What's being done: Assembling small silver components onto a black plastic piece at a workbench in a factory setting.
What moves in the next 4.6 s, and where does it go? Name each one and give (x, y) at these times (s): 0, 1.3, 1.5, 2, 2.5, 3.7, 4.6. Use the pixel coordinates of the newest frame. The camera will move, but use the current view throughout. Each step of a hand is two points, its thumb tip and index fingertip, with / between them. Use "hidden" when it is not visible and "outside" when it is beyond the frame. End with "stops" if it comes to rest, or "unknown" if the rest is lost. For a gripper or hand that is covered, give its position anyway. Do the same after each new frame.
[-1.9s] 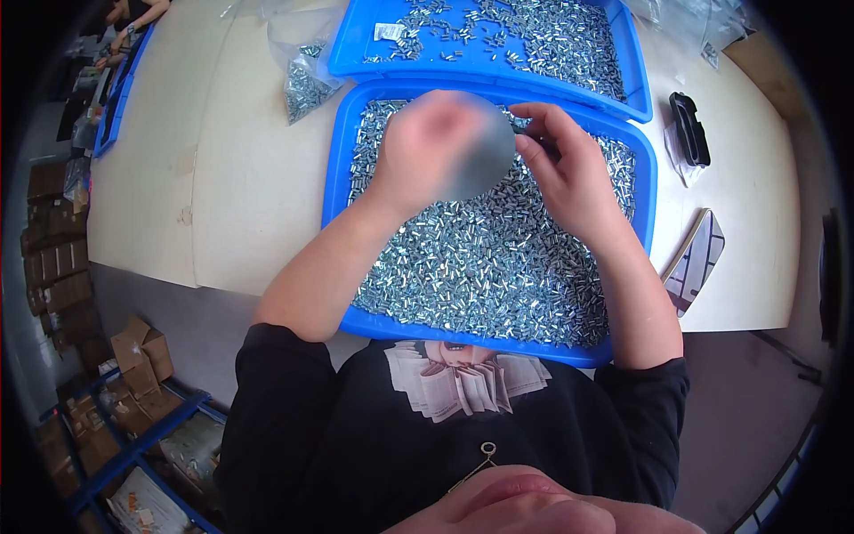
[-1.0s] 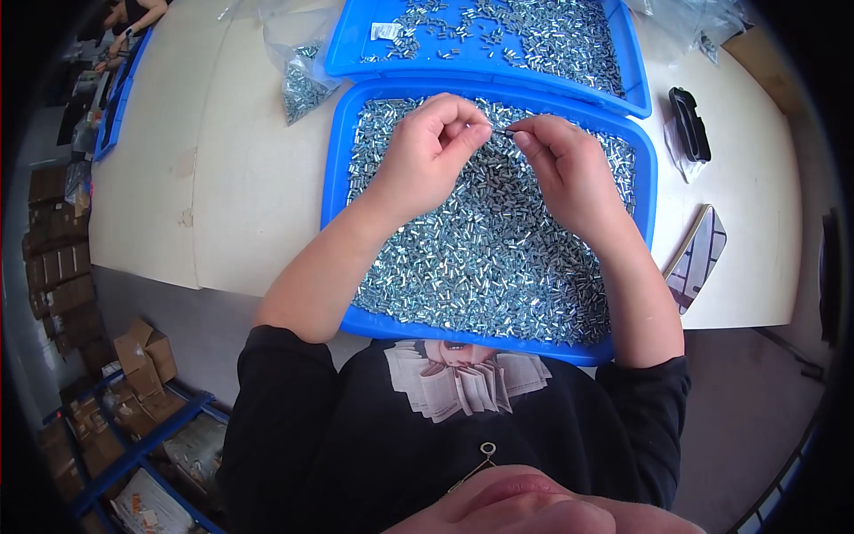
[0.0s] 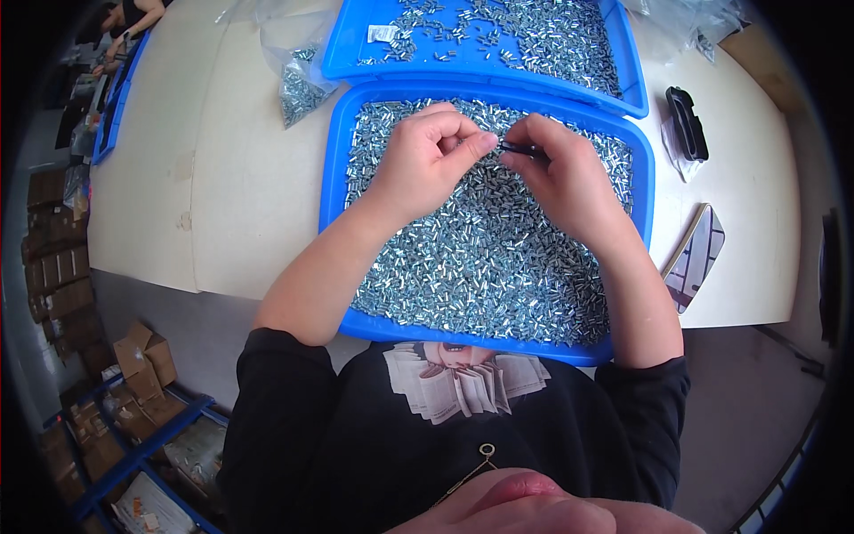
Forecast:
slim black tool with metal tip: (524, 150) (521, 147) (525, 146) (526, 147) (530, 146) (525, 126) (537, 115)
handful of small silver components: (495, 143) (472, 138) (468, 138) (469, 137) (493, 147) (485, 134) hidden
left hand: (489, 148)/(481, 145) (487, 146)/(479, 142) (490, 147)/(481, 142) (486, 151)/(481, 144) (486, 153)/(482, 143) (485, 150)/(479, 136) (475, 135)/(477, 125)
right hand: (511, 155)/(516, 146) (514, 154)/(515, 142) (516, 152)/(517, 141) (517, 155)/(517, 142) (516, 157)/(514, 142) (535, 130)/(539, 119) (543, 114)/(547, 116)

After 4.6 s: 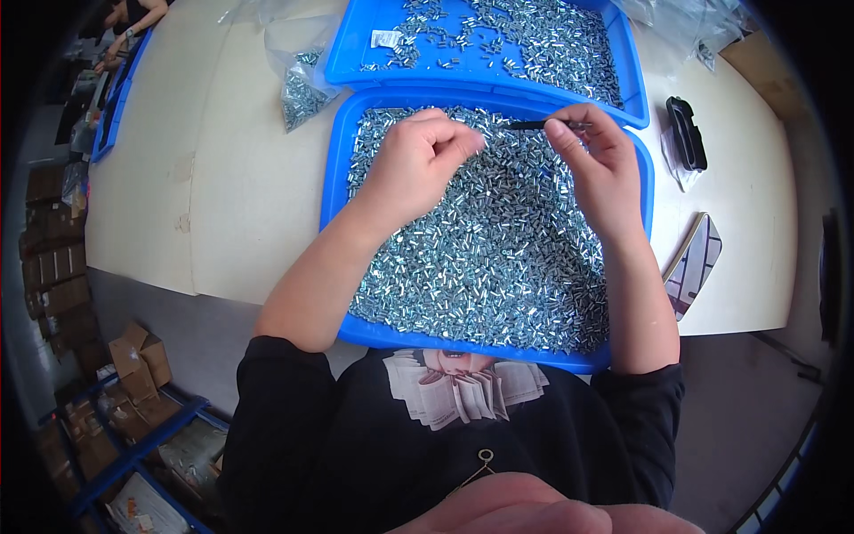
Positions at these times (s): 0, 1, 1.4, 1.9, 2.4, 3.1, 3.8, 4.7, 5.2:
slim black tool with metal tip: (539, 125) (523, 137) (514, 153) (500, 160) (511, 147) (539, 132) (523, 143) (518, 137) (526, 149)
left hand: (477, 144)/(479, 134) (476, 150)/(482, 136) (474, 162)/(474, 152) (471, 166)/(466, 158) (474, 138)/(471, 143) (466, 119)/(472, 150) (484, 131)/(488, 140) (482, 137)/(479, 130) (485, 144)/(479, 137)
right hand: (545, 124)/(548, 127) (528, 143)/(535, 131) (519, 158)/(529, 146) (513, 156)/(532, 164) (519, 147)/(532, 157) (529, 139)/(540, 130) (534, 133)/(540, 152) (541, 124)/(534, 136) (515, 143)/(520, 142)

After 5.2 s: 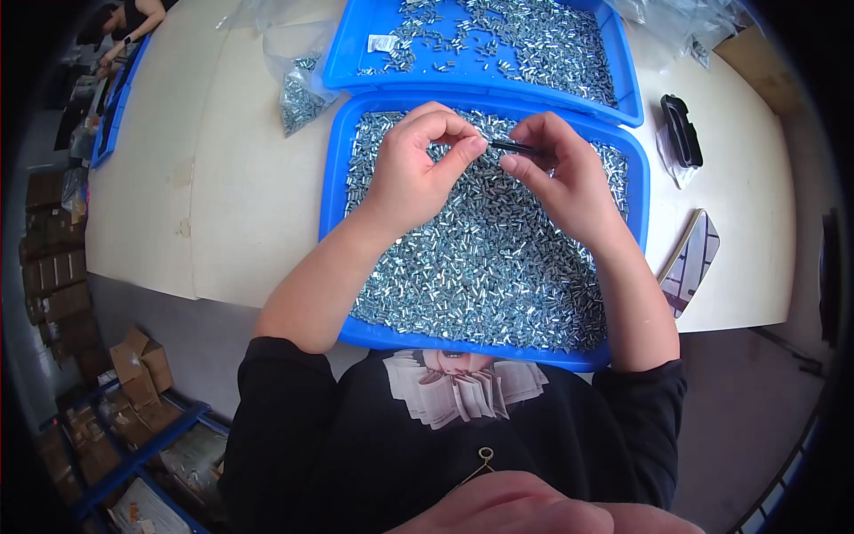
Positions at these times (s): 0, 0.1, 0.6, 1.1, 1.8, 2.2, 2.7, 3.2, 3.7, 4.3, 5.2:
slim black tool with metal tip: (520, 150) (518, 150) (523, 152) (523, 152) (524, 152) (523, 154) (525, 150) (537, 143) (534, 143) (615, 92) (638, 82)
handful of small silver components: (484, 143) (486, 144) (491, 150) (484, 150) (475, 149) hidden hidden hidden hidden hidden (561, 34)
left hand: (481, 145)/(474, 138) (482, 146)/(475, 139) (483, 154)/(479, 148) (485, 150)/(478, 141) (479, 145)/(473, 111) (480, 150)/(473, 115) (466, 135)/(459, 124) outside outside (545, 37)/(539, 41) (576, 29)/(575, 30)
right hand: (510, 144)/(515, 143) (509, 156)/(516, 155) (512, 154)/(517, 152) (509, 161)/(516, 149) (509, 161)/(518, 151) (508, 163)/(515, 152) (510, 158)/(516, 147) (519, 144)/(526, 136) (515, 143)/(521, 136) (616, 102)/(609, 94) (642, 92)/(628, 84)

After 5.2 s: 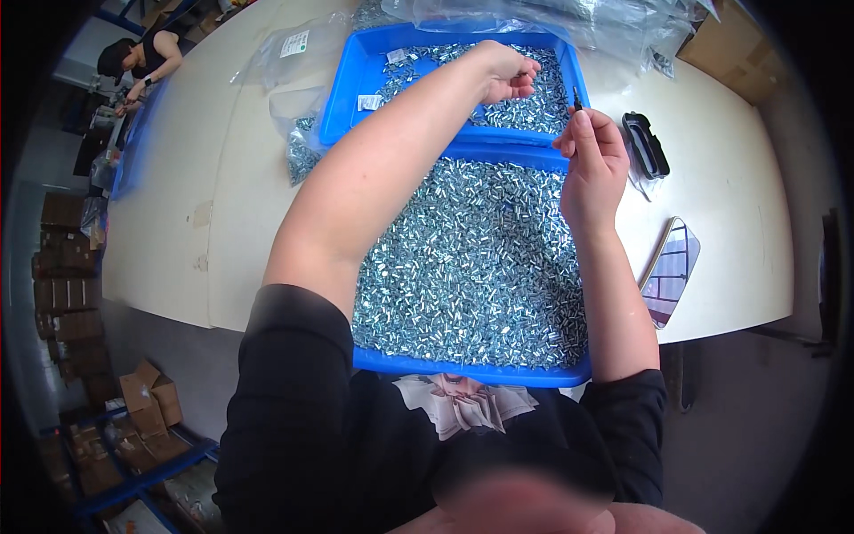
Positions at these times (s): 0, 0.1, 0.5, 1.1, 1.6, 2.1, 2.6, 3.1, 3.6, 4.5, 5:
slim black tool with metal tip: (578, 107) (570, 108) (503, 144) (490, 180) (470, 187) (470, 176) (476, 154) (480, 160) (497, 178) (476, 178) (491, 173)
left hand: (534, 68)/(535, 70) (520, 61)/(525, 64) (438, 149)/(465, 155) (452, 180)/(451, 174) (455, 199)/(450, 187) (456, 166)/(455, 186) (455, 152)/(458, 155) (462, 154)/(462, 161) (463, 175)/(461, 177) (463, 185)/(459, 177) (463, 177)/(460, 177)
right hand: (581, 114)/(571, 111) (573, 114)/(562, 112) (505, 148)/(505, 146) (479, 184)/(486, 176) (477, 188)/(487, 187) (477, 177)/(490, 183) (481, 155)/(493, 162) (485, 156)/(493, 168) (477, 177)/(486, 177) (482, 180)/(486, 174) (484, 180)/(483, 168)

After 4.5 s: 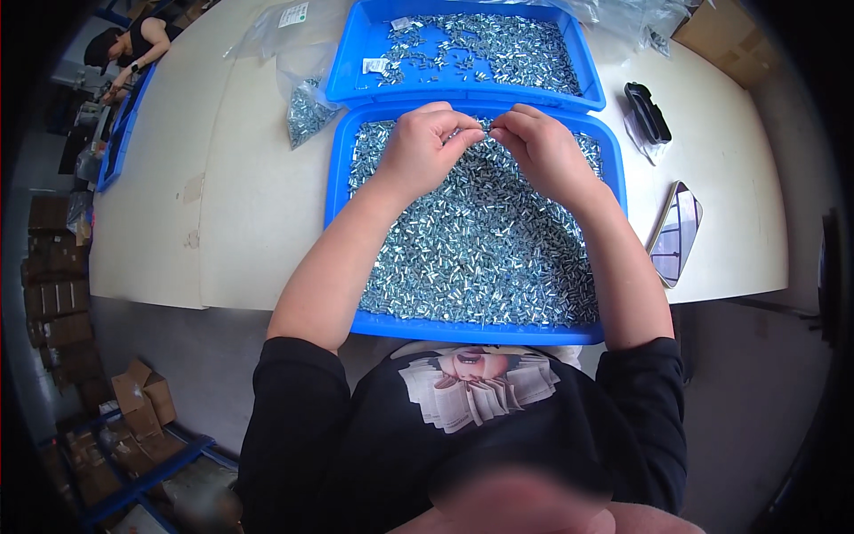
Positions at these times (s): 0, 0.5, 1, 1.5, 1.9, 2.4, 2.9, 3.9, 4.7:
slim black tool with metal tip: (491, 132) (507, 126) (510, 127) (512, 127) (514, 131) (515, 108) (504, 112) (503, 114) (512, 104)
handful of small silver components: hidden (483, 126) (485, 128) (479, 126) (477, 123) (474, 119) (470, 116) (471, 115) (457, 121)
left hand: (480, 137)/(474, 130) (479, 130)/(474, 132) (476, 134)/(475, 130) (474, 128)/(471, 122) (473, 127)/(469, 122) (457, 109)/(466, 132) (465, 108)/(469, 122) (464, 108)/(467, 124) (442, 103)/(441, 124)
right hand: (498, 133)/(500, 129) (500, 134)/(499, 121) (503, 135)/(505, 123) (498, 129)/(501, 122) (497, 135)/(502, 128) (513, 117)/(518, 105) (510, 113)/(512, 111) (515, 98)/(514, 129) (516, 111)/(518, 103)

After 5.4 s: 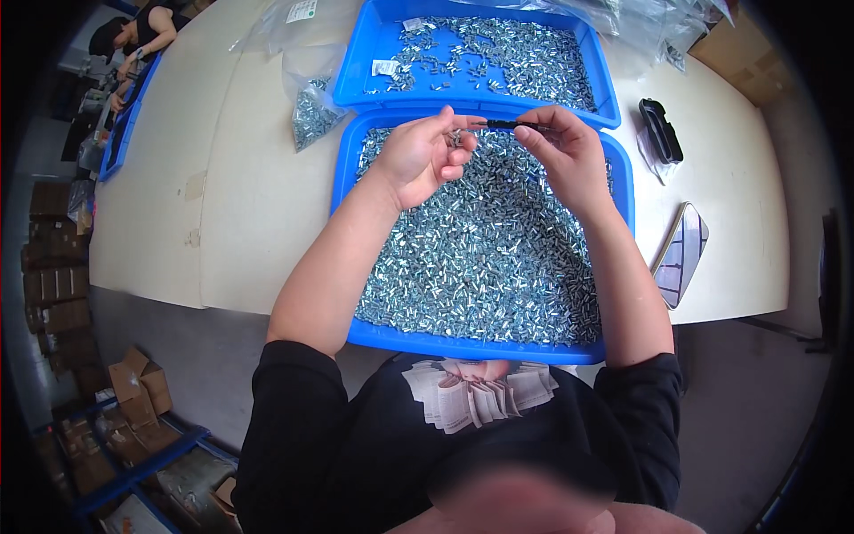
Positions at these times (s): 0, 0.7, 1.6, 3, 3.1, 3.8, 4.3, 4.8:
slim black tool with metal tip: (512, 124) (515, 125) (505, 134) (508, 136) (506, 136) (505, 147) (524, 144) (514, 129)
handful of small silver components: (455, 138) (476, 125) hidden (474, 129) (472, 131) (486, 143) (483, 138) (481, 131)
left hand: (455, 115)/(480, 120) (462, 117)/(474, 121) (467, 121)/(481, 125) (466, 112)/(479, 122) (460, 110)/(475, 133) (484, 136)/(475, 140) (473, 121)/(472, 150) (473, 118)/(479, 140)
right hand: (516, 133)/(520, 124) (517, 133)/(520, 123) (515, 124)/(524, 155) (517, 126)/(524, 158) (516, 126)/(524, 157) (505, 151)/(510, 146) (518, 150)/(524, 141) (517, 131)/(521, 123)

